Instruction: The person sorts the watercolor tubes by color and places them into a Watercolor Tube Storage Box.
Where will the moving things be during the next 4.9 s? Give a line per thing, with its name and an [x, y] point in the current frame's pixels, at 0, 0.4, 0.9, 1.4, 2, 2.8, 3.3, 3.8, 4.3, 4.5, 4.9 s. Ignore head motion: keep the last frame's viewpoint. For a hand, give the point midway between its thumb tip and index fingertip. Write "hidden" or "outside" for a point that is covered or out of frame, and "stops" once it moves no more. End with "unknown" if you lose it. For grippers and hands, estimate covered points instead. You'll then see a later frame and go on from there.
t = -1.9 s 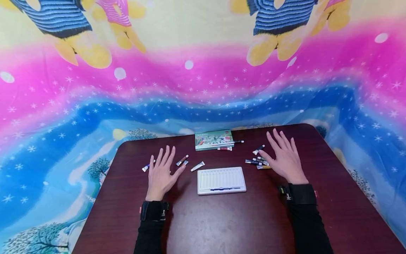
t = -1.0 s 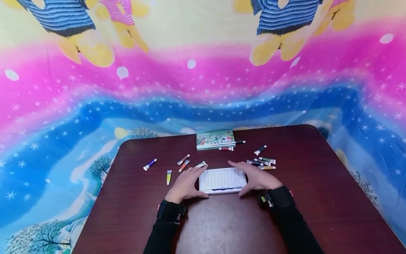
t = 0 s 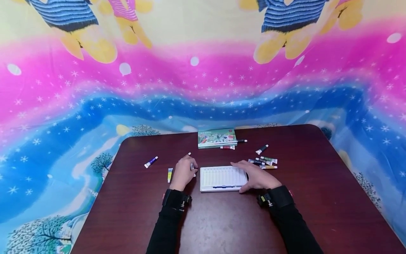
white paint tube: [192, 167] [191, 160] [192, 153] [196, 155] [202, 166] [203, 175] stops
left hand: [198, 168] [195, 155] [195, 153] [197, 155] [204, 167] [205, 175] [207, 176] [207, 179] [203, 174] [183, 171] [173, 178]

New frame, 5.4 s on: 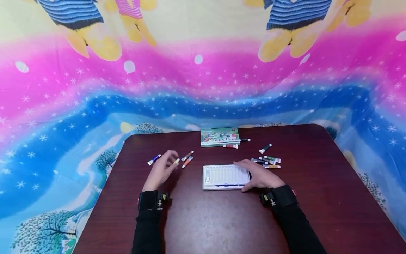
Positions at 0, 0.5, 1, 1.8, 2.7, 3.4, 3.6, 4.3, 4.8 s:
lemon yellow paint tube: [176, 162] [180, 152] [181, 155] [194, 160] [210, 172] stops
left hand: [179, 161] [183, 151] [186, 154] [200, 161] [215, 173] [215, 173] [216, 173] [214, 179] [211, 178]

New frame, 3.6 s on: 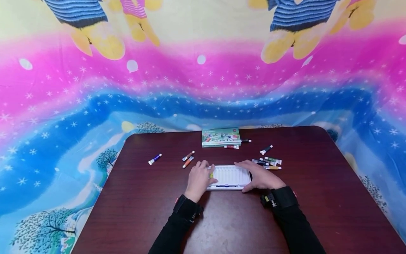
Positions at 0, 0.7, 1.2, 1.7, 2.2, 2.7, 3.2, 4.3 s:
right hand: [238, 177] [239, 177] [239, 178] [239, 178] [243, 173] [278, 152] [267, 156] [255, 167]

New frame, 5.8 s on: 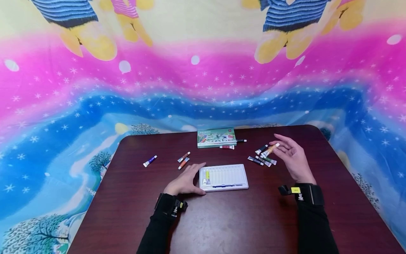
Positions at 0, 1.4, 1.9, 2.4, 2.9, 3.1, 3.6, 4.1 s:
ochre paint tube: [270, 150] [242, 150] [213, 174] stops
right hand: [275, 142] [241, 150] [212, 173] [210, 175] [210, 177] [210, 177] [211, 178] [225, 177]

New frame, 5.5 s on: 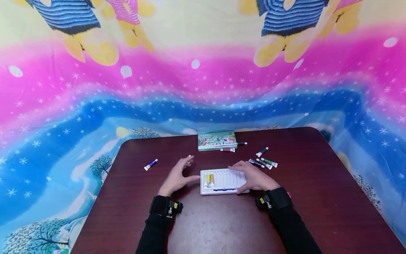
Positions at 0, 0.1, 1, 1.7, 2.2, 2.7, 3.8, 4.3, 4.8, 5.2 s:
orange paint tube: [184, 166] [184, 166] [184, 166] [184, 166] [186, 165] [186, 170] [180, 153] [174, 153] [177, 156] [169, 155]
left hand: [196, 167] [189, 164] [157, 165] [171, 165] [188, 172] [186, 171] [178, 153] [172, 152] [176, 153] [168, 150]

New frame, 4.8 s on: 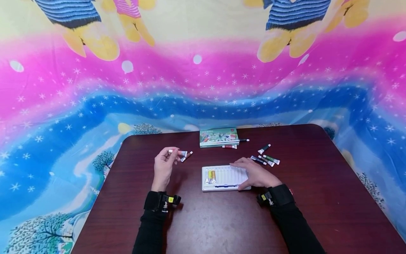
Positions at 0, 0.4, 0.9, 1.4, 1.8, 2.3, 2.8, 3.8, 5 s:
orange paint tube: [178, 152] [171, 152] [177, 154] [185, 158] [187, 158] [187, 158] [204, 163] [218, 173] hidden
left hand: [177, 150] [169, 147] [181, 150] [189, 155] [191, 156] [192, 156] [209, 163] [222, 173] [220, 172]

